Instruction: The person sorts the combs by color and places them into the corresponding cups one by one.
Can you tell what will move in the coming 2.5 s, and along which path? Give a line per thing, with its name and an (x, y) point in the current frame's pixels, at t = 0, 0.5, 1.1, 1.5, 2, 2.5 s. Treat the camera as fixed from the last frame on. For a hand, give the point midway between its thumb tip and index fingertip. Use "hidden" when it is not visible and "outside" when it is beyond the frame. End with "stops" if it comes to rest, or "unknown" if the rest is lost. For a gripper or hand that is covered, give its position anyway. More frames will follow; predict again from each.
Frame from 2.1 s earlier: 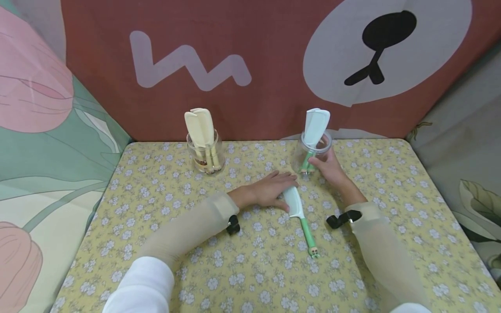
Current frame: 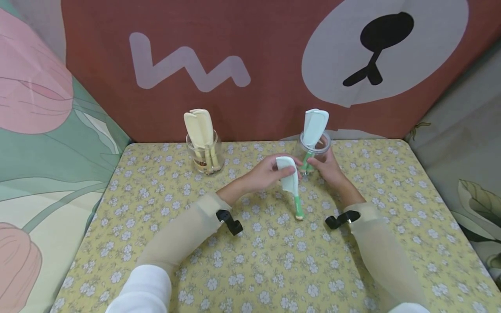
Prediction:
light blue comb with green handle: (292, 185) (291, 187) (290, 174) (289, 164) (291, 145) (295, 131)
left hand: (301, 168) (301, 168) (299, 153) (298, 143) (299, 122) (304, 104)

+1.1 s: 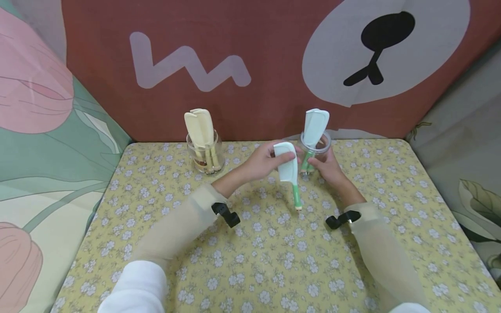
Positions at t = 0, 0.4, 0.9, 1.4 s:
light blue comb with green handle: (290, 174) (290, 164) (292, 145) (295, 131)
left hand: (300, 153) (298, 143) (299, 122) (305, 104)

